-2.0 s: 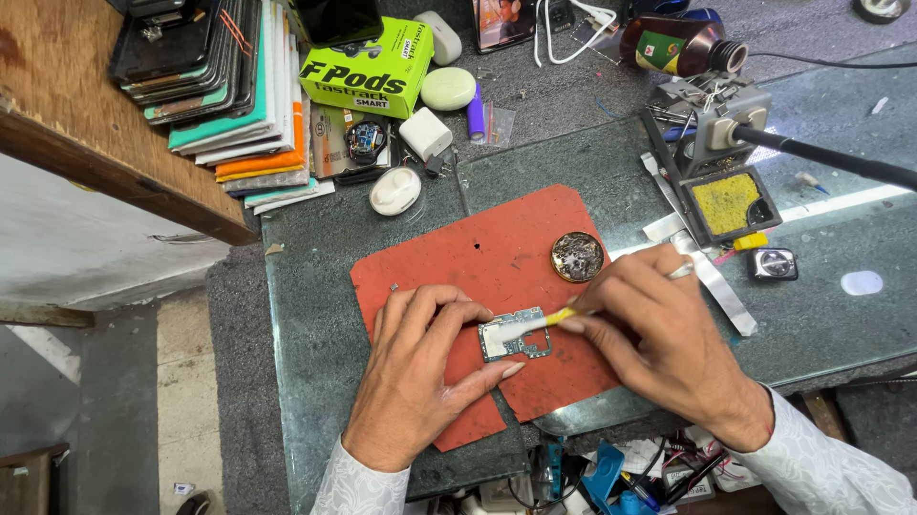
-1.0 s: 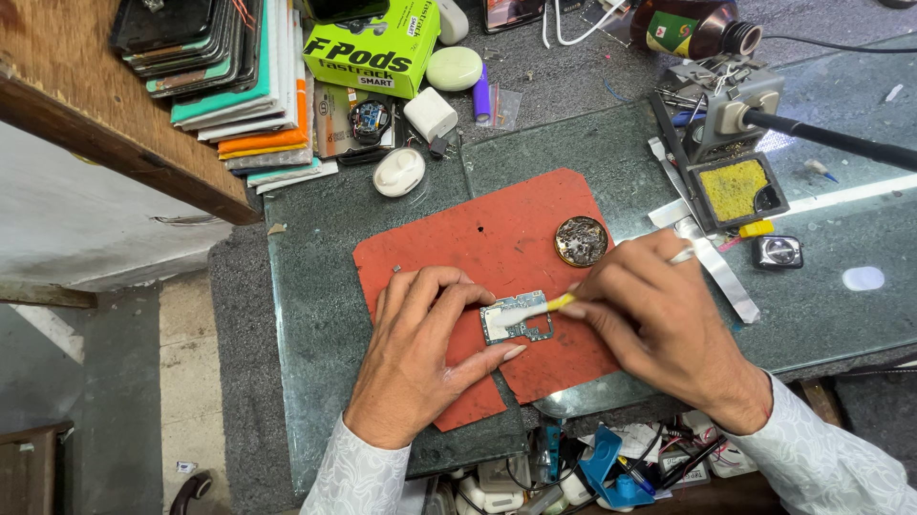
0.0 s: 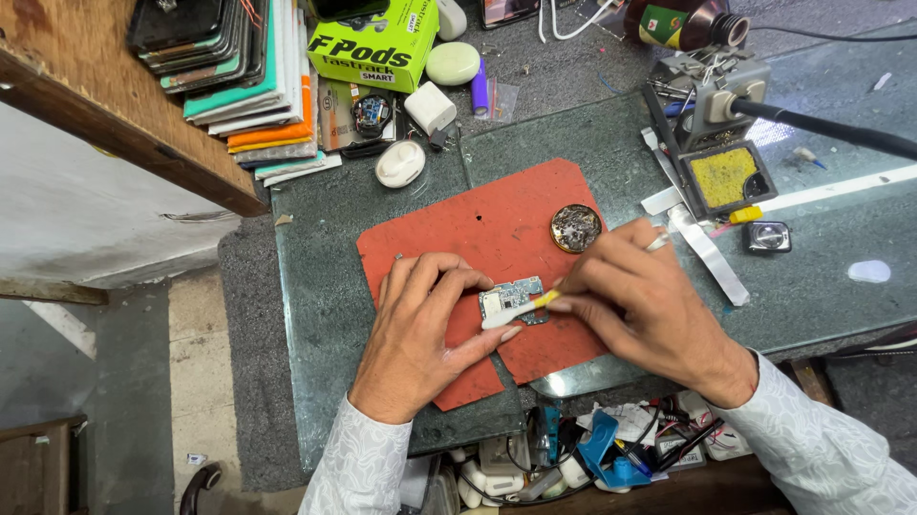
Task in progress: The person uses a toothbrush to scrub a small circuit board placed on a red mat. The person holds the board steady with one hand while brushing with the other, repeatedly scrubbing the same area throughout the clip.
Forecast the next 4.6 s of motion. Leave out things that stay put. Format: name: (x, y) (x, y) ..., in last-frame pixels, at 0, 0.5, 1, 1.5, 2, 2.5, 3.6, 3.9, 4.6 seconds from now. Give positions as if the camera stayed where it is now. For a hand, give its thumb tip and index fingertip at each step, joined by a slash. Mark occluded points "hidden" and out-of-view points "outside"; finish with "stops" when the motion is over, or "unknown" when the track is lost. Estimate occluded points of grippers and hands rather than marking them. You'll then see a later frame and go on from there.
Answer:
white and yellow toothbrush: (549, 298) (554, 289) (554, 284) (559, 279) (558, 281) (555, 281) (556, 278) (560, 276) (551, 288)
right hand: (559, 308)/(567, 293) (562, 297)/(571, 287) (561, 295)/(573, 281) (567, 290)/(580, 276) (565, 289)/(576, 275) (564, 291)/(575, 277) (564, 286)/(581, 278) (566, 285)/(583, 276) (556, 297)/(570, 285)

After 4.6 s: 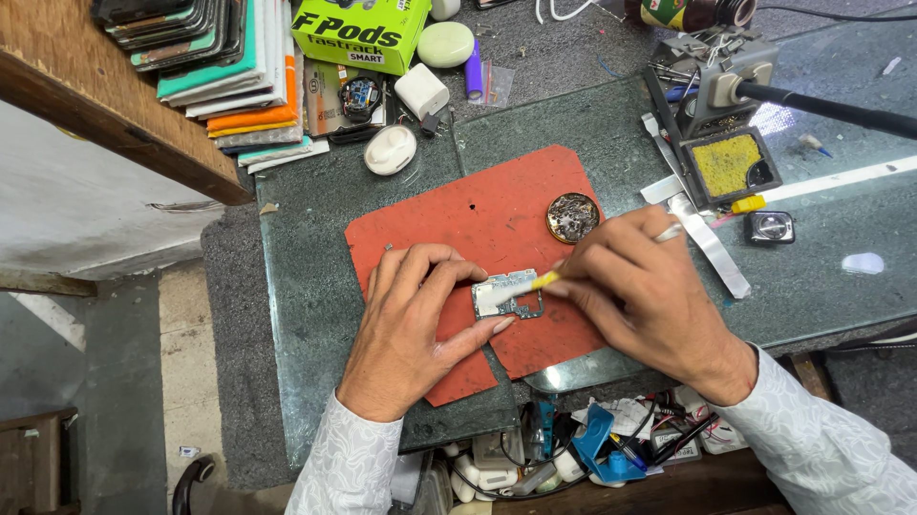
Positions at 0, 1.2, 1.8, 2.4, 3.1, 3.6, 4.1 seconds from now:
white and yellow toothbrush: (549, 279) (547, 287) (558, 278) (555, 281) (555, 286) (566, 268) (569, 262)
right hand: (554, 289)/(568, 277) (556, 299)/(568, 285) (570, 287)/(579, 274) (563, 295)/(575, 279) (564, 298)/(579, 282) (569, 279)/(585, 263) (577, 273)/(589, 259)

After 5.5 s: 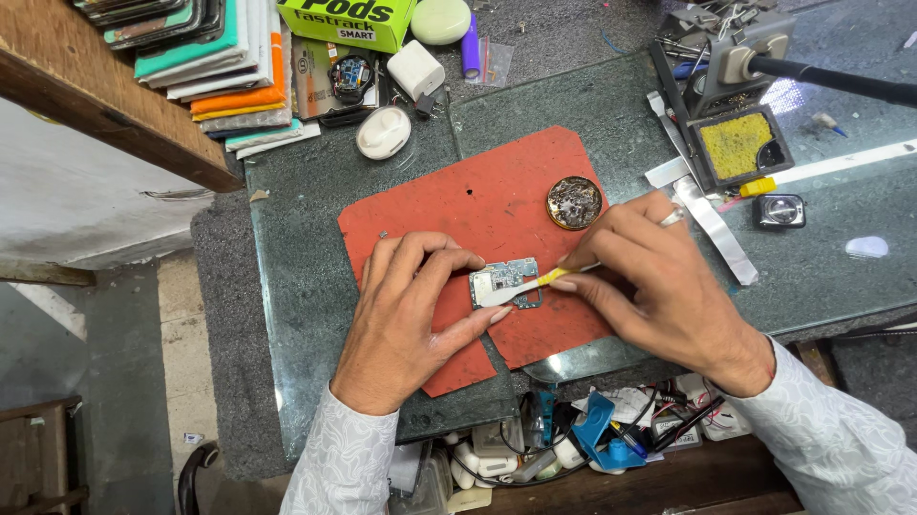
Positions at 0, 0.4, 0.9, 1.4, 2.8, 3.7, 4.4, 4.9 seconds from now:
white and yellow toothbrush: (552, 276) (564, 255) (558, 266) (554, 274) (556, 273) (564, 261) (566, 259) (554, 274)
right hand: (561, 289)/(572, 272) (573, 264)/(587, 251) (566, 278)/(582, 261) (561, 286)/(575, 270) (563, 286)/(579, 273) (571, 273)/(586, 256) (572, 272)/(588, 255) (562, 287)/(577, 274)

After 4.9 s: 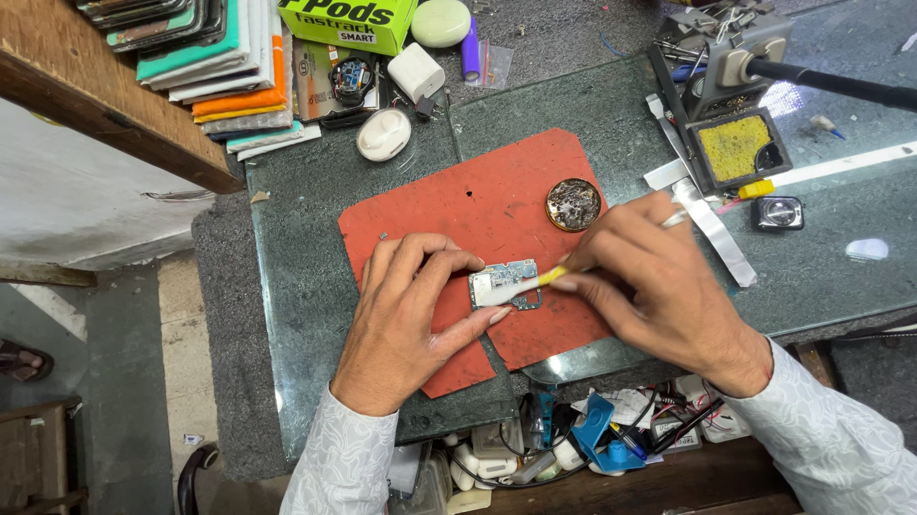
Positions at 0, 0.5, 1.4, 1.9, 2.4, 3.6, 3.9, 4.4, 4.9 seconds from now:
white and yellow toothbrush: (553, 275) (572, 250) (543, 289) (552, 272) (553, 278) (548, 275) (553, 269) (562, 262) (573, 244)
left hand: (500, 318)/(473, 272) (451, 296)/(474, 223) (501, 333)/(491, 245) (502, 334)/(490, 254) (421, 414)/(377, 352) (181, 348)/(122, 330) (363, 338)/(336, 289) (488, 313)/(459, 264) (492, 344)/(467, 257)
right hand: (561, 287)/(576, 274) (581, 258)/(594, 246) (560, 297)/(559, 285) (569, 280)/(572, 268) (564, 291)/(570, 273) (561, 290)/(561, 268) (566, 284)/(573, 263) (575, 273)/(583, 255) (586, 255)/(598, 240)

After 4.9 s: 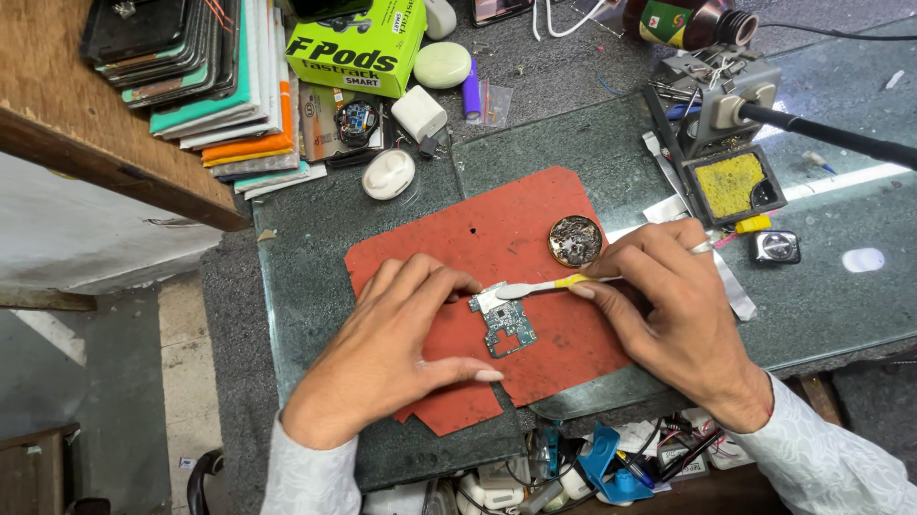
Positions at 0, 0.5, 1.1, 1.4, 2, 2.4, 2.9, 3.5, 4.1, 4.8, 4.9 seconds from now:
white and yellow toothbrush: (573, 280) (558, 287) (561, 279) (559, 279) (551, 290) (559, 283) (550, 297) (555, 294) (556, 294) (564, 284) (552, 298)
small circuit board: (503, 319) (501, 308) stops
left hand: (494, 381)/(468, 294) (504, 356)/(469, 282) stops
right hand: (586, 291)/(597, 277) (572, 299)/(577, 284) (571, 293)/(581, 280) (569, 286)/(582, 274) (559, 303)/(571, 288) (568, 292)/(580, 277) (559, 305)/(574, 292) (563, 303)/(579, 289) (561, 304)/(577, 287) (566, 297)/(584, 279) (559, 309)/(573, 292)

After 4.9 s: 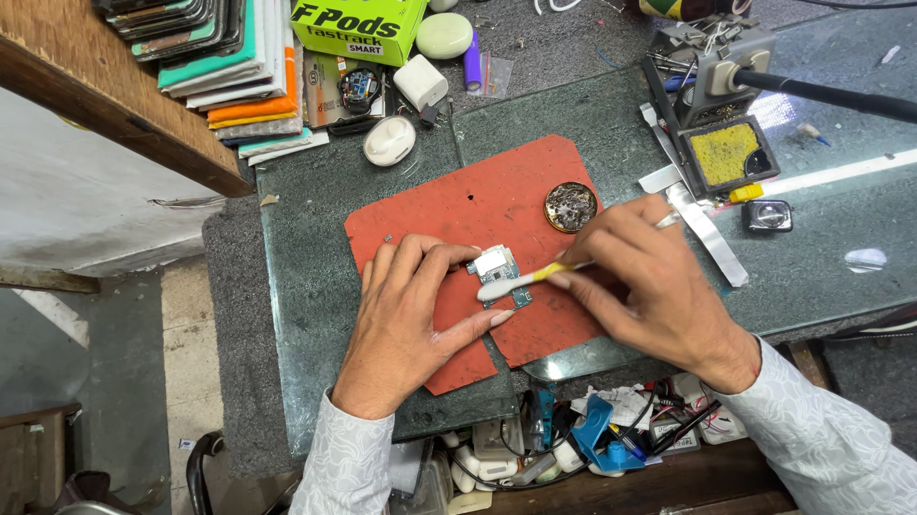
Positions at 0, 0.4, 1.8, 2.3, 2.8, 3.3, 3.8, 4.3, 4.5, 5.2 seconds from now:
white and yellow toothbrush: (552, 270) (551, 268) (553, 276) (559, 257) (554, 266) (556, 265) (547, 277) (553, 263) (563, 251) (548, 271)

